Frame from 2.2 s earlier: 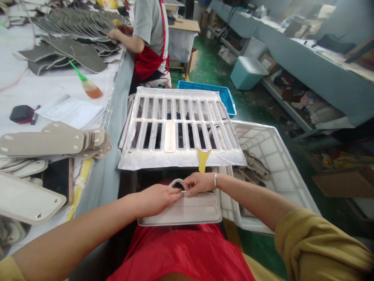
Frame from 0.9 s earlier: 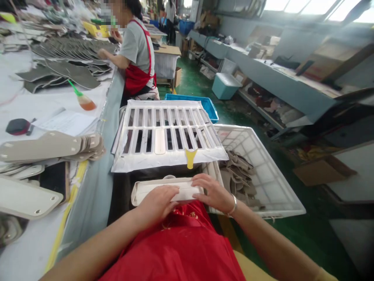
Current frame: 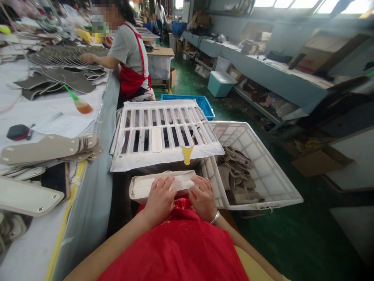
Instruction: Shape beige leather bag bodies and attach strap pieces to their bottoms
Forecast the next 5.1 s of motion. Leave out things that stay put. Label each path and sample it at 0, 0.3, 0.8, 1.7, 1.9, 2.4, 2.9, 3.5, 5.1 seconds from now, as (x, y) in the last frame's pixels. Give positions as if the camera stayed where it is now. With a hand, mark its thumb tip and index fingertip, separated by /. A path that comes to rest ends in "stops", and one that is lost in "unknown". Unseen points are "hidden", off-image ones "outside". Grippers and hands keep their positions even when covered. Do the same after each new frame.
left hand: (173, 194)/(175, 194) (172, 195)/(175, 195) (175, 192)/(174, 194) (171, 185)/(169, 188) (172, 183)/(170, 186) (155, 184)/(153, 186) (150, 185)/(151, 188) (140, 187)/(138, 189) (71, 230)/(81, 227)
right hand: (191, 190)/(190, 194) (192, 191)/(190, 193) (191, 190)/(199, 191) (181, 185)/(175, 190) (178, 184)/(174, 190) (173, 182)/(169, 190) (166, 184)/(164, 194) (157, 186)/(153, 196) unknown

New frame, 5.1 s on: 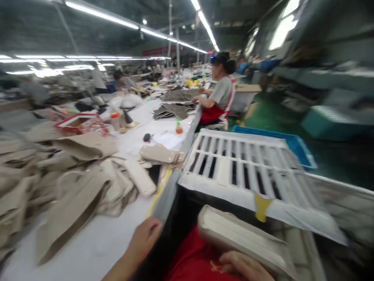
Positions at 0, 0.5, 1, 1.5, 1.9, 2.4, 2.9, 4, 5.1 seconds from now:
beige leather bag body with handle: hidden (246, 240) (249, 244) (249, 244) (245, 242) (240, 239) stops
yellow forked plastic scraper: (262, 207) (262, 207) (274, 216) (291, 231) (286, 267) (289, 271) (288, 269) (260, 246) (284, 277)
left hand: (161, 226)/(165, 228) (239, 236)/(243, 233) (264, 202)/(250, 193) (334, 250)/(323, 246) (294, 242)/(287, 251) (285, 251)/(286, 253) (281, 229)/(272, 244) (261, 233)/(259, 229) (286, 276)/(284, 241)

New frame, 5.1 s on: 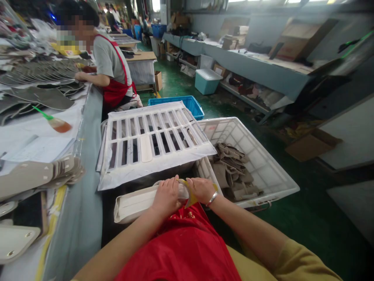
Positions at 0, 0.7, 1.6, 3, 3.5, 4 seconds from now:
beige leather bag body with handle: (150, 201) (144, 201) (132, 207) (148, 196) (148, 194) (142, 200)
yellow forked plastic scraper: (194, 194) (193, 197) (187, 190) (123, 181) (135, 184) (152, 180)
left hand: (183, 199)/(178, 177) (179, 198)/(180, 173) (171, 207)/(170, 177) (105, 203)/(121, 202) (111, 196)/(124, 193) (107, 195)/(125, 192)
right hand: (188, 179)/(192, 186) (183, 181)/(190, 188) (181, 176)/(188, 181) (100, 201)/(115, 195) (109, 194)/(125, 192) (133, 174)/(146, 179)

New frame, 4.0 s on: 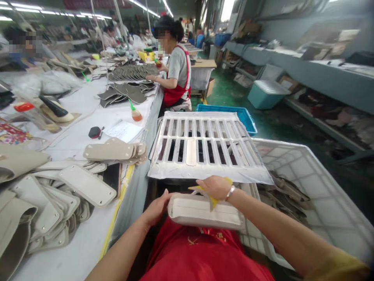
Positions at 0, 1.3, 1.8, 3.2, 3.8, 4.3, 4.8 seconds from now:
beige leather bag body with handle: (205, 212) (214, 243) (204, 239) (210, 215) (209, 201) (214, 204) (219, 203)
yellow forked plastic scraper: (212, 194) (258, 227) (197, 261) (181, 233) (179, 223) (175, 229) (179, 225)
left hand: (170, 190)/(181, 192) (160, 200)/(167, 199) (169, 201)/(179, 196) (161, 192)/(178, 189) (169, 187)/(180, 189) (182, 192)/(179, 185) (192, 187)/(186, 179)
right hand: (197, 180)/(203, 189) (256, 195)/(240, 205) (195, 246)/(197, 250) (179, 224)/(180, 239) (180, 217)/(175, 231) (176, 223)/(172, 227) (179, 216)/(174, 217)

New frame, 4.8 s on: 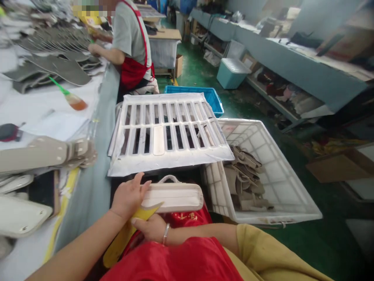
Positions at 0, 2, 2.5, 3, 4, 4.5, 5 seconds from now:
beige leather bag body with handle: (169, 197) (103, 223) (103, 223) (103, 223) (181, 183) (168, 185) (146, 189)
yellow forked plastic scraper: (130, 229) hidden hidden (198, 156) stops
beige oblong strap piece with studs: (16, 215) (16, 215) (76, 204) (125, 195) (160, 204) (172, 202) (172, 202)
left hand: (151, 181)/(145, 173) (95, 211)/(99, 195) unknown

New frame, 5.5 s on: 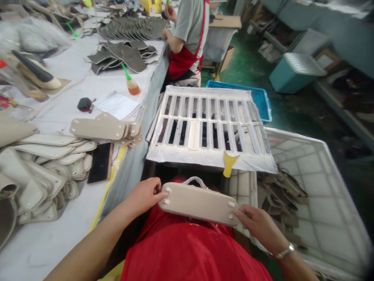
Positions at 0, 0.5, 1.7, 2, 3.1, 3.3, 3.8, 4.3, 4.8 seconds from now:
beige leather bag body with handle: (198, 194) (217, 200) (222, 197) (215, 195) (182, 190) (182, 192) (181, 186) (176, 184) (179, 186)
beige oblong strap piece with studs: (198, 204) (204, 207) (208, 206) (203, 205) (189, 201) (188, 201) (186, 198) stops
left hand: (165, 193)/(158, 191) (231, 231)/(233, 200) (233, 224)/(234, 202) (234, 224)/(232, 204) (162, 192)/(156, 197) (161, 191)/(156, 197) (161, 190)/(155, 197) (160, 191)/(154, 198) (160, 192)/(162, 185)
right hand: (232, 209)/(241, 223) (239, 213)/(243, 222) (239, 214)/(247, 223) (235, 211)/(243, 217) (176, 213)/(178, 185) (165, 211)/(170, 185) (163, 209)/(166, 183) stops

